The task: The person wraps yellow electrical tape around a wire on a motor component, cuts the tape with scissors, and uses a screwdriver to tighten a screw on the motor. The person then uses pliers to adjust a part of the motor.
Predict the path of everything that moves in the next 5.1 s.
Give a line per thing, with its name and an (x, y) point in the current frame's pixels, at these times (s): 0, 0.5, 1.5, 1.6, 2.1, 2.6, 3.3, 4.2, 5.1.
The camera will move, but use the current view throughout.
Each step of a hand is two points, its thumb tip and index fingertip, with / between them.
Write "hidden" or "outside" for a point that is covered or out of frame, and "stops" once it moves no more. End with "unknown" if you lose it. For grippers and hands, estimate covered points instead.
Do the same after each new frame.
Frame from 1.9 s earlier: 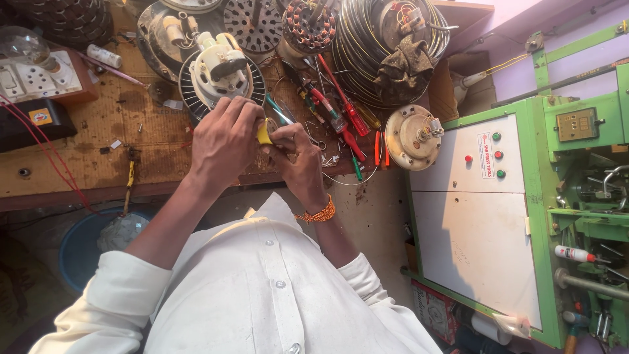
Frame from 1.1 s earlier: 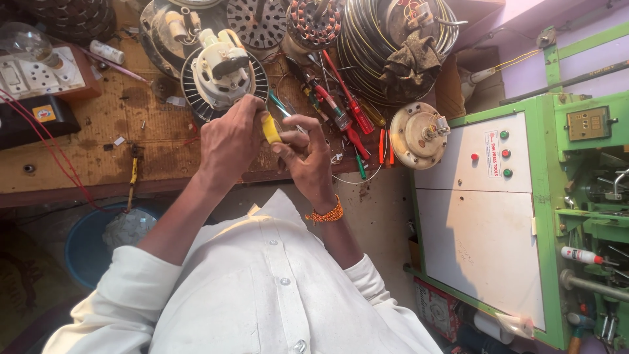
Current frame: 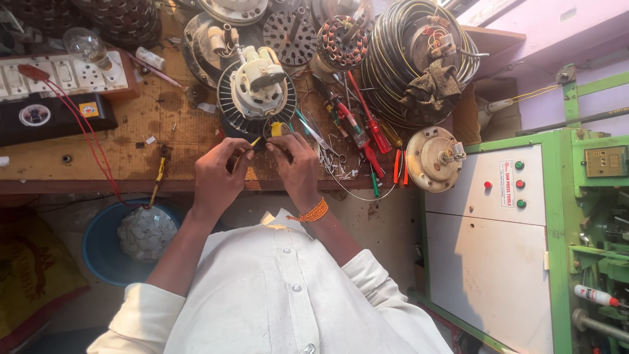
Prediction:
yellow electrical tape roll: (279, 130) (300, 118) (295, 112) (296, 113) (295, 122) (309, 112) (298, 134) (286, 141) (293, 143)
left hand: (252, 152)/(249, 145) (279, 129)/(277, 117) (285, 124)/(283, 106) (287, 124)/(286, 96) (287, 120)/(290, 110) (285, 124)/(290, 115) (289, 122)/(293, 110) (273, 131)/(281, 120) (278, 137)/(286, 125)
right hand: (269, 145)/(273, 138) (293, 130)/(297, 128) (294, 127)/(296, 119) (295, 128)/(297, 120) (295, 135)/(295, 131) (295, 140)/(331, 89) (296, 148)/(308, 106) (280, 159)/(294, 112) (288, 155)/(299, 117)

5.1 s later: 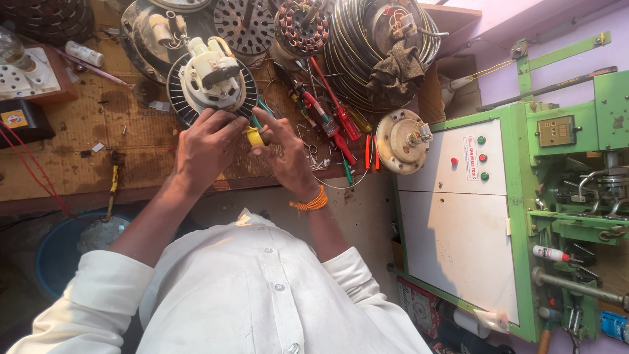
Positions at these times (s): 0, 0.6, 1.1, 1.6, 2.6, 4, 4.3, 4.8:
yellow electrical tape roll: (257, 138) (259, 116) (264, 131) (267, 117) (251, 108) (259, 129) (264, 128) (271, 137)
left hand: (240, 133)/(247, 119) (246, 134)/(246, 121) (243, 138)/(253, 115) (252, 137)/(252, 122) (242, 137)/(242, 120) (249, 118)/(249, 107) (251, 127)/(248, 115) (263, 131)/(264, 121)
right hand: (253, 151)/(260, 109) (262, 136)/(266, 90) (259, 155)/(279, 102) (260, 138)/(272, 84) (265, 123)/(256, 81) (272, 173)/(264, 149) (279, 172)/(271, 153) (292, 172)/(285, 157)

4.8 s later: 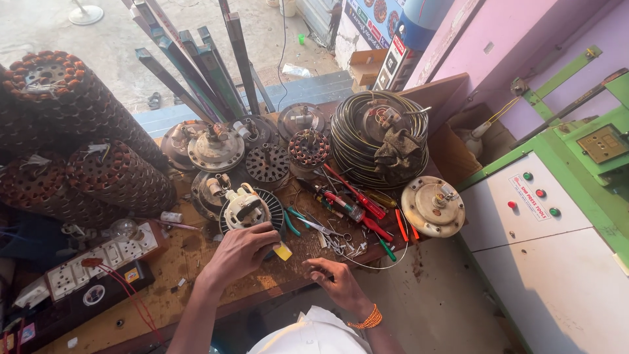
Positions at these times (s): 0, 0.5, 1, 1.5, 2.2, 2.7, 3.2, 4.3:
yellow electrical tape roll: (282, 252) (281, 243) (272, 269) (275, 259) (272, 262) (269, 261) (274, 258) (266, 260)
steel scissors: (327, 234) (327, 234) (327, 234) (327, 234) (325, 238) (339, 246) (321, 254) (315, 256)
left hand: (275, 248)/(274, 241) (266, 235)/(275, 226) (268, 255)/(273, 252) (264, 258)/(267, 249) (264, 260)/(264, 251) (262, 262)/(262, 252) (268, 259)/(269, 250) (261, 254)/(263, 246)
right hand: (310, 276)/(305, 264) (328, 262)/(318, 260) (356, 260)/(355, 257) (349, 252)/(345, 243) (343, 244)/(337, 236) (350, 254)/(348, 242) (342, 285)/(335, 247) (341, 279)/(332, 250)

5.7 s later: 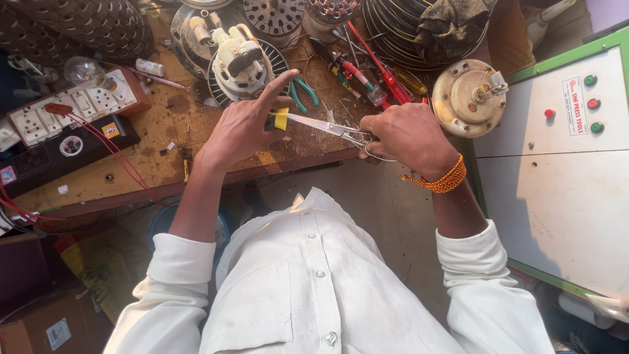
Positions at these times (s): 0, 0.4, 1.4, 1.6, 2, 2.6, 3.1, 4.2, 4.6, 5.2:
yellow electrical tape roll: (280, 119) (279, 122) (285, 127) (287, 158) (222, 142) (180, 122) stops
steel scissors: (332, 129) (329, 132) (328, 135) (352, 156) (338, 116) stops
black box capacitor with wire leads: hidden hidden hidden (241, 113) (241, 113) (241, 113) hidden (262, 114) stops
left hand: (286, 139)/(289, 66) (288, 143)/(287, 67) (288, 150)/(299, 81) (287, 177)/(309, 118) (223, 154)/(218, 125) (239, 128)/(239, 115) (272, 115)/(274, 104) (254, 129)/(257, 107) (259, 115)/(249, 107) (241, 98)/(243, 93)
right hand: (362, 157)/(374, 137) (356, 164)/(371, 140) (353, 166)/(361, 147) (376, 174)/(377, 150) (347, 139)/(358, 130) (314, 124)/(309, 109) (363, 128)/(359, 122) (393, 121)/(384, 123) (404, 124)/(393, 125) (407, 126)/(392, 126)

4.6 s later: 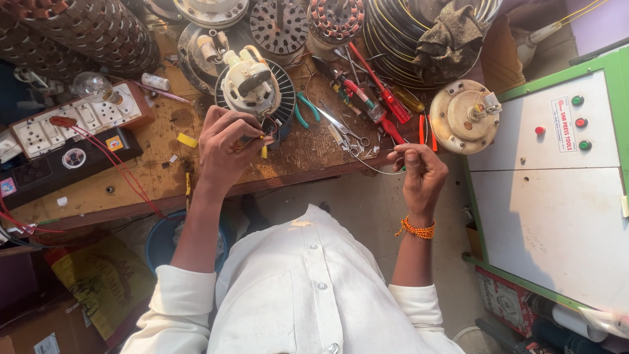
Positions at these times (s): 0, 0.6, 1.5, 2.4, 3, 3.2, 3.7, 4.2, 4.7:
black box capacitor with wire leads: (274, 139) (274, 138) (269, 139) (231, 125) (239, 122) (249, 124) (213, 117) (237, 120) (251, 134)
left hand: (268, 139)/(260, 132) (252, 123)/(254, 119) (275, 145)/(249, 128) (239, 131)/(216, 116) (239, 128)/(223, 106) (245, 130)/(220, 106) (220, 120)/(182, 87) (241, 131)/(230, 112) (261, 141)/(246, 126)
right hand: (409, 149)/(398, 148) (412, 152)/(396, 149) (315, 169)/(312, 171) (314, 167)/(307, 167) (306, 158)/(298, 162) (296, 150)/(289, 154) (289, 133)/(283, 138) (335, 119)/(323, 130) (343, 113)/(329, 126)

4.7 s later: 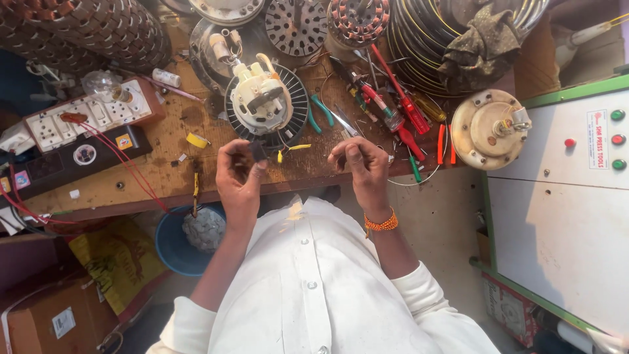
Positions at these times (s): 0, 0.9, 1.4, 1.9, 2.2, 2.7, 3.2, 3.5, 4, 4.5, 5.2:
black box capacitor with wire leads: (255, 152) (249, 144) (241, 150) (236, 163) (248, 183) (228, 157) (231, 123) (236, 122) (238, 117) (229, 115) (215, 126)
left hand: (265, 162)/(250, 147) (264, 156)/(236, 141) (257, 153)/(237, 133) (258, 172)/(229, 154) (256, 202)/(249, 166) (232, 172)/(206, 136) (239, 139)/(220, 110) (245, 133)/(233, 107) (247, 127)/(229, 101) (243, 124)/(218, 95) (218, 140)/(207, 110)
right hand: (350, 146)/(335, 154) (348, 142)/(334, 153) (295, 159)/(293, 153) (253, 166)/(240, 153) (264, 174)/(259, 166) (258, 150)/(246, 131) (256, 167)/(248, 139) (284, 162)/(273, 157) (297, 171)/(287, 170) (301, 174)/(290, 172) (254, 153)/(237, 119)

